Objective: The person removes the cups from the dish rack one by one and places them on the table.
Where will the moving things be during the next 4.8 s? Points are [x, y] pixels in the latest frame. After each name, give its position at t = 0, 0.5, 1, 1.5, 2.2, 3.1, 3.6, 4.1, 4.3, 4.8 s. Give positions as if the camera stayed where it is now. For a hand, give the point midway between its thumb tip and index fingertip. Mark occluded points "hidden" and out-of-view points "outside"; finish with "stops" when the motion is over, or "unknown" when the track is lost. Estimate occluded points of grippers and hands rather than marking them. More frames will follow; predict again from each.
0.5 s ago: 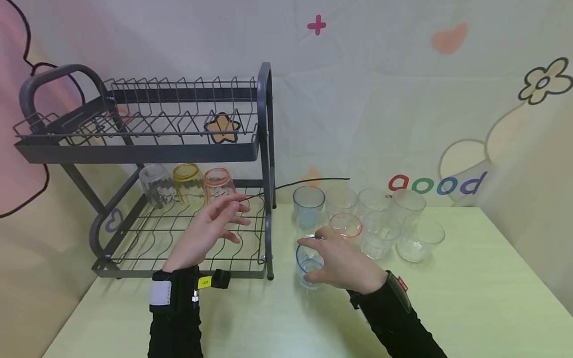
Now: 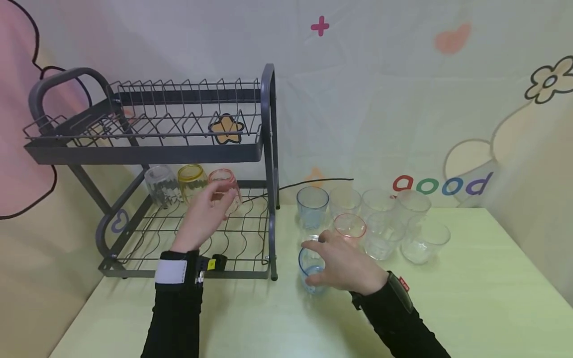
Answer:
pink transparent cup: [225, 188] [228, 192] [228, 191] [228, 193] [223, 209] [260, 222] [287, 222] [304, 223] [323, 217] [371, 210]
left hand: [245, 188] [242, 180] [241, 178] [241, 181] [231, 194] [250, 205] [277, 204] [293, 204] [291, 205] [254, 202]
right hand: [308, 257] [310, 253] [308, 253] [310, 249] [309, 240] [301, 229] [306, 228] [318, 224] [331, 216] [372, 202]

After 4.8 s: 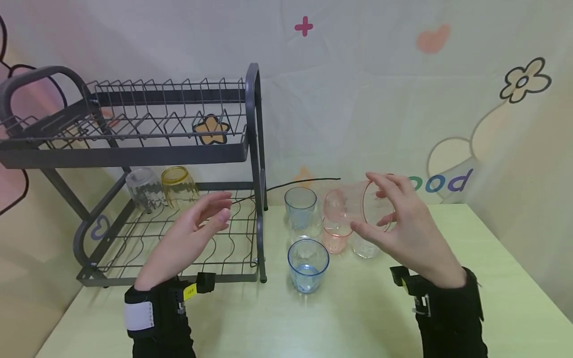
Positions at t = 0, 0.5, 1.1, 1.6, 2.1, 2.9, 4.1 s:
pink transparent cup: [356, 208] [365, 242] [351, 258] [346, 265] stops
yellow transparent cup: [181, 188] [181, 188] [186, 188] [186, 188] [187, 188] [185, 188] [199, 214]
left hand: [239, 203] [220, 195] [208, 166] [201, 162] [197, 166] [196, 174] [202, 195]
right hand: [357, 200] [356, 231] [341, 248] [338, 250] [333, 250] [336, 246] [330, 228]

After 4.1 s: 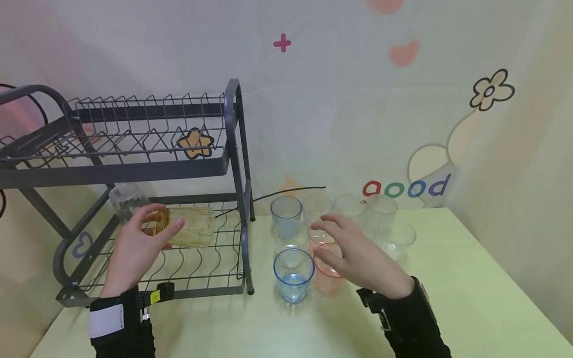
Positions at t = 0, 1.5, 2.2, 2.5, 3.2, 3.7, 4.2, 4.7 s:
yellow transparent cup: [182, 227] [275, 244] [310, 242] [342, 232] [384, 246] [374, 265] [365, 270] [363, 270]
left hand: [186, 208] [272, 224] [288, 233] [289, 247] [237, 221] [184, 216] [148, 194] [149, 192]
right hand: [315, 235] [296, 237] [316, 236] [345, 225] [374, 231] [366, 253] [356, 258] [354, 256]

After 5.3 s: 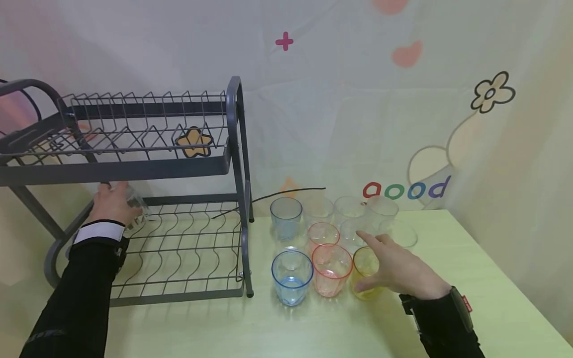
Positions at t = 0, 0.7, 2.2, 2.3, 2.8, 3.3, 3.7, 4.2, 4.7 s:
clear faceted cup: [132, 206] [148, 207] [274, 249] [283, 249] [314, 235] [322, 241] [326, 243] [334, 243] [360, 240]
left hand: [148, 193] [153, 191] [259, 224] [268, 223] [289, 217] [296, 221] [297, 224] [302, 227] [308, 236]
right hand: [354, 255] [360, 240] [334, 242] [327, 247] [322, 243] [326, 242] [331, 244] [339, 244] [354, 239]

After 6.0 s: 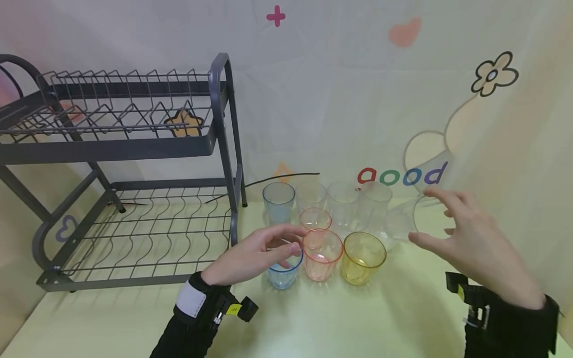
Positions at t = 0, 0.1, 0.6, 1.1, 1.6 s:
clear faceted cup: [415, 220] [415, 224] [414, 245] [402, 259] [399, 258]
right hand: [410, 211] [410, 215] [403, 231] [391, 246] [388, 244]

